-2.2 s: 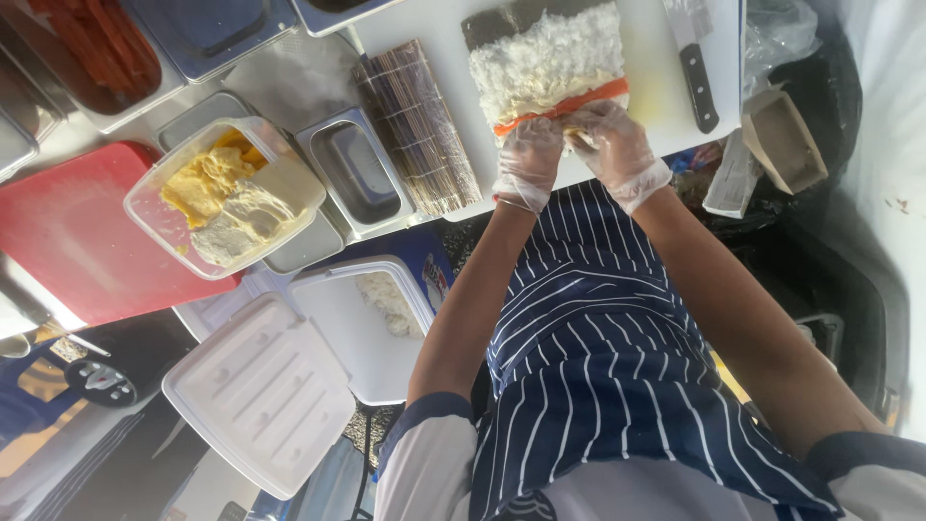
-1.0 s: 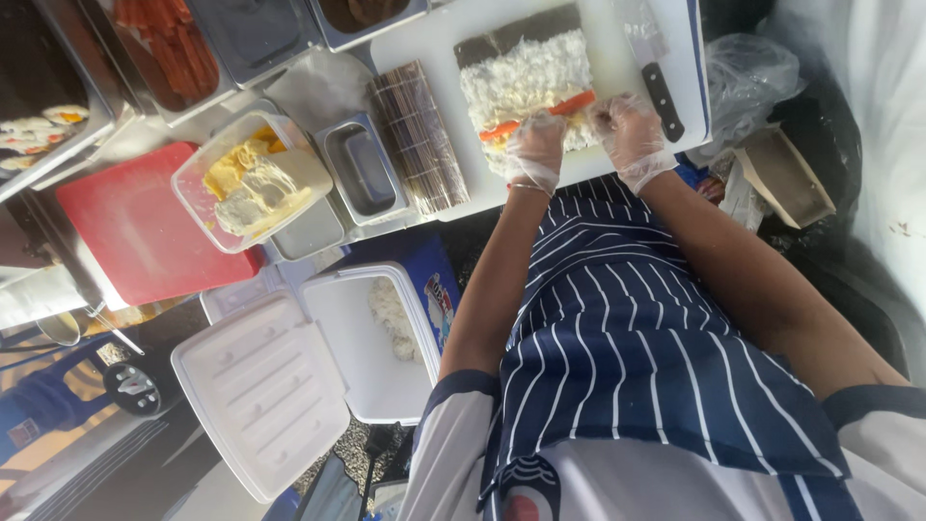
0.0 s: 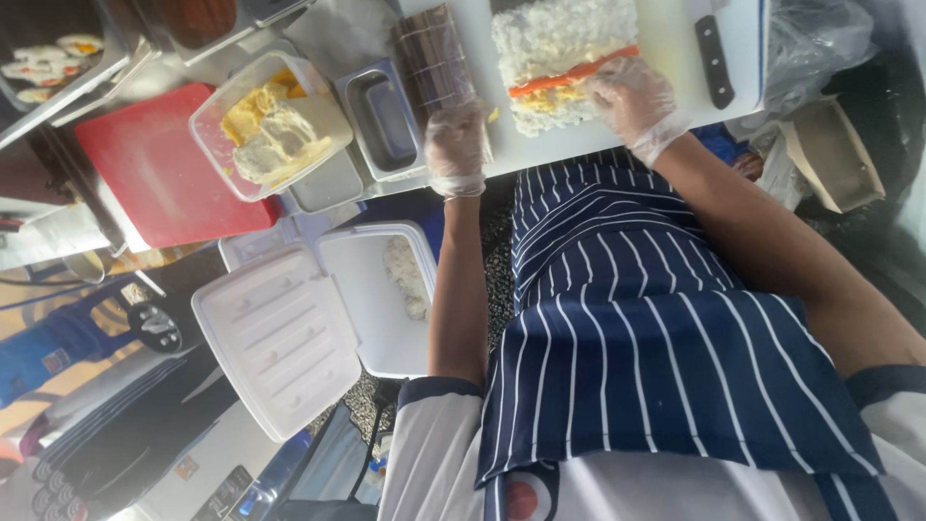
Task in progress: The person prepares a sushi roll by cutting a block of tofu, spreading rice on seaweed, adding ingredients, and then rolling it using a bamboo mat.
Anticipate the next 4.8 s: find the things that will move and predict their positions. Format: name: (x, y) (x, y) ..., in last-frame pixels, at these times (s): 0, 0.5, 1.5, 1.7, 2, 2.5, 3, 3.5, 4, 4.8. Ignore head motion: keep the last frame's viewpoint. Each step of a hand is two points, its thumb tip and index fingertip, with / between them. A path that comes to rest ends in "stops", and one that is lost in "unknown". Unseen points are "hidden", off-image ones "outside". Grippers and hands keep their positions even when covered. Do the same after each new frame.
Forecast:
nori and rice sushi roll: (566, 55) (566, 55) (566, 55) (566, 55) (566, 55) (566, 55) (566, 55) (566, 55) (566, 55) (613, 64)
orange crab stick strip: (570, 75) (571, 83) (573, 78) (566, 85) (548, 74) (513, 101) (591, 109) (591, 109) (591, 109) (608, 99)
left hand: (484, 113)/(476, 108) (495, 114)/(497, 112) (547, 101)/(551, 92) (545, 106)/(540, 103) (535, 98)/(518, 93) (440, 201)/(439, 199) (442, 206)/(447, 203) (479, 174)/(487, 174) (595, 147)/(590, 142) (574, 136)/(570, 101)
right hand: (593, 94)/(590, 89) (599, 94)/(595, 89) (582, 100)/(565, 88) (592, 94)/(584, 85) (571, 99)/(573, 89) (485, 119)/(492, 116) (460, 113)/(461, 111) (621, 83)/(629, 79) (670, 145)/(666, 120) (656, 123)/(643, 90)

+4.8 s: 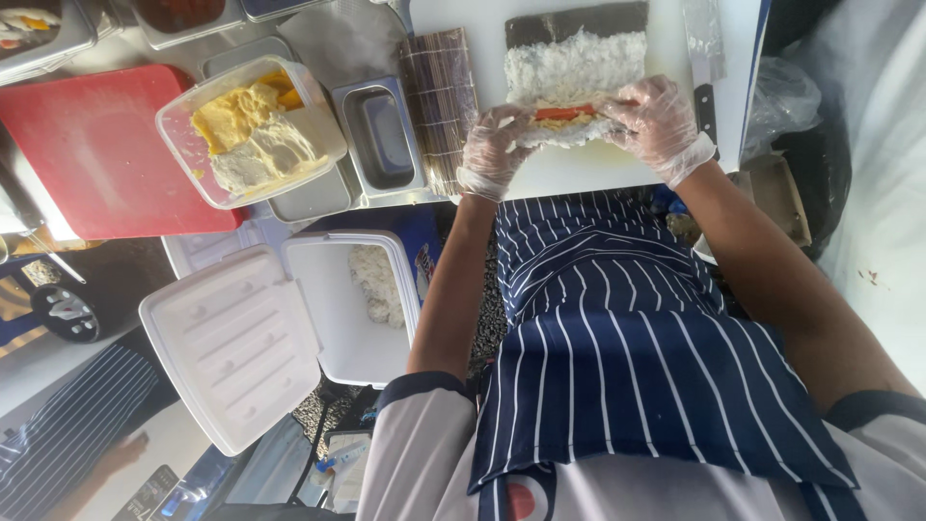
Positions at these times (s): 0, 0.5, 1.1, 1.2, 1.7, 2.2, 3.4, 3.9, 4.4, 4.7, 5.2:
nori and rice sushi roll: (576, 78) (588, 59) (594, 62) (595, 67) (593, 69) (592, 68) (605, 61) (606, 116) (588, 119) (572, 132) (565, 130)
left hand: (536, 144)/(534, 109) (548, 93)/(524, 97) (571, 125)/(567, 84) (585, 133)/(586, 84) (576, 122)/(576, 87) (586, 133)/(566, 86) (590, 119)/(578, 66) (587, 150)/(577, 112) (622, 184)/(604, 141) (632, 187)/(610, 158) (635, 188)/(616, 152)
right hand: (610, 138)/(601, 105) (618, 79)/(633, 66) (591, 130)/(588, 89) (593, 134)/(591, 91) (588, 132)/(600, 86) (589, 126)/(604, 91) (599, 116)/(609, 68) (615, 154)/(613, 107) (617, 148)/(599, 111) (544, 131)/(569, 106) (536, 128)/(569, 98)

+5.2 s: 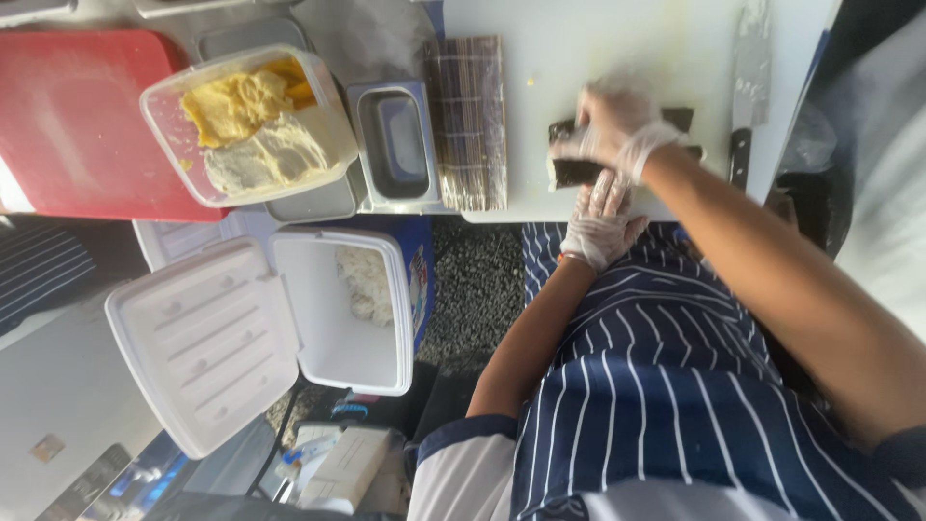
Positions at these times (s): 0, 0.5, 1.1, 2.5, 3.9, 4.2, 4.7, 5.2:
nori and rice sushi roll: (590, 165) (592, 163) (618, 156) (610, 153) (617, 144) (618, 152) (624, 147) (626, 145)
left hand: (645, 227)/(630, 188) (649, 225)/(633, 194) (647, 225)/(636, 178) (646, 225)/(635, 177) (648, 219)/(636, 171) (650, 220)/(640, 171) stops
right hand: (556, 155)/(593, 129) (555, 141)/(593, 131) (570, 128)/(606, 116) (572, 124)/(601, 113) (585, 84)/(583, 82) (611, 133)/(608, 125) (622, 138)/(636, 122) (602, 113)/(637, 104)

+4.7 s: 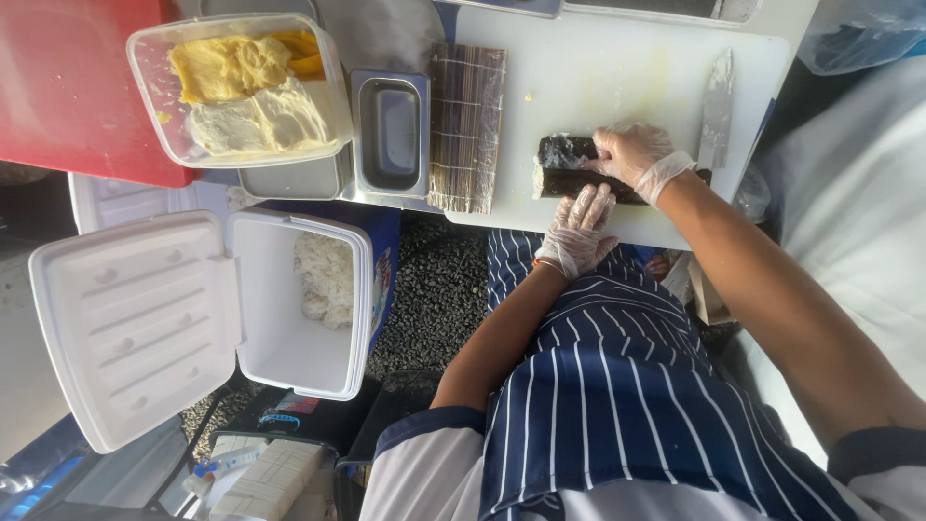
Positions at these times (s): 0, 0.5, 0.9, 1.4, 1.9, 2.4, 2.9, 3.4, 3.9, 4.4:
right hand: (592, 163)/(606, 151) (577, 137)/(608, 134) (570, 137)/(605, 134) (591, 164)/(621, 153) (583, 160)/(613, 153) (603, 157)/(621, 154) (594, 142)/(628, 148) (591, 142)/(618, 147) (614, 168)/(636, 160) (602, 142)/(627, 157)

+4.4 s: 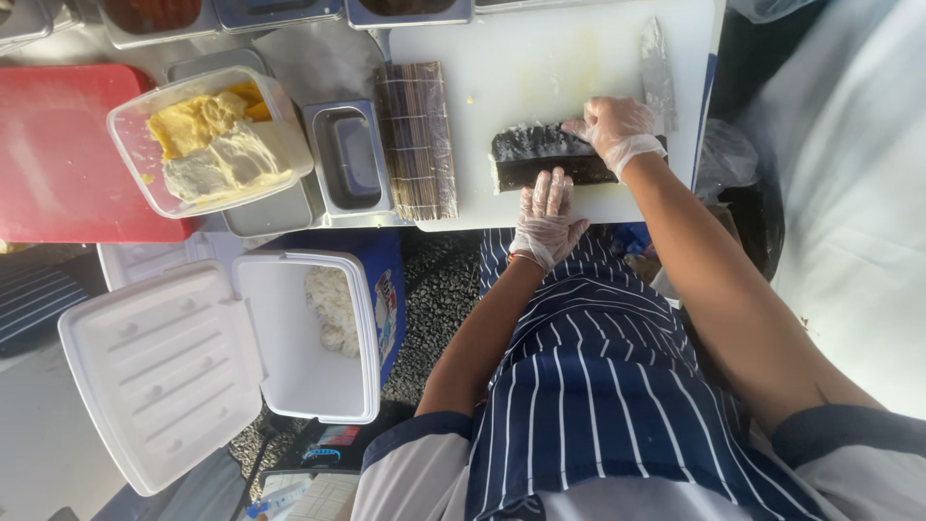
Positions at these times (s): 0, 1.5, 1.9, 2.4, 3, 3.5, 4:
right hand: (563, 125)/(591, 135) (580, 143)/(612, 141) (592, 142)/(624, 136) (590, 129)/(621, 137) (608, 155)/(642, 139) (606, 122)/(637, 118) (601, 137)/(634, 126)

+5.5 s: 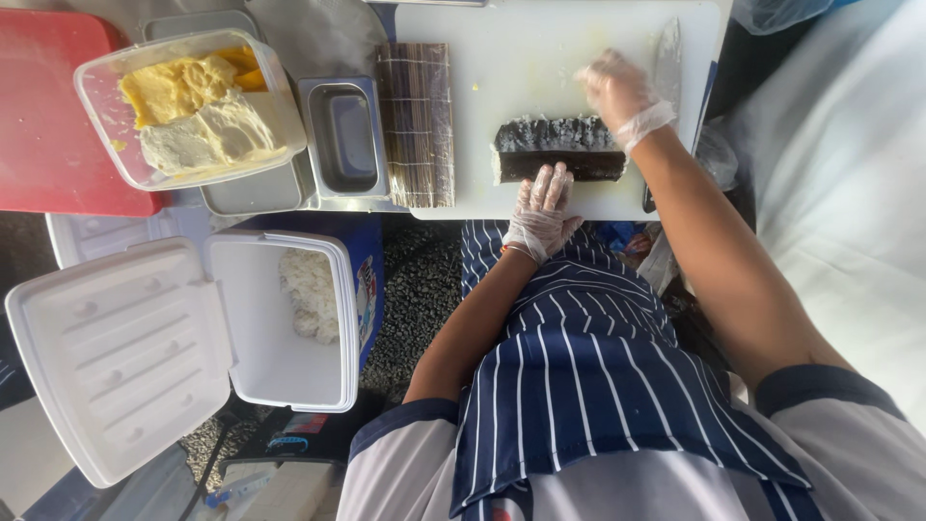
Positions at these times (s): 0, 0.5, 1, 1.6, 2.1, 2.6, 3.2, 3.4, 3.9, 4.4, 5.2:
nori and rice sushi roll: (560, 151) (560, 154) (557, 152) (551, 144) (561, 133) (551, 116) (532, 113) (553, 124) (527, 111) (486, 122) (486, 122)
bamboo rolling mat: (417, 126) (417, 126) (417, 126) (417, 126) (417, 126) (417, 126) (417, 126) (417, 126) (417, 126) (404, 105) (394, 81)
left hand: (578, 223)/(567, 176) (580, 223)/(568, 175) (576, 222)/(565, 175) (567, 218)/(562, 173) (555, 162)/(541, 118) (550, 142)/(519, 109) (532, 147)/(502, 109) (567, 158)/(547, 103) (592, 141)/(570, 80) (439, 154)/(395, 117) (366, 145)/(347, 132)
right hand: (588, 83)/(581, 74) (603, 122)/(619, 114) (591, 133)/(619, 114) (580, 190)/(584, 161) (556, 170)/(566, 114) (546, 149)/(563, 102) (527, 161)/(539, 103) (608, 157)/(648, 73) (635, 182)/(661, 137) (609, 187)/(624, 155) (521, 168)/(522, 139)

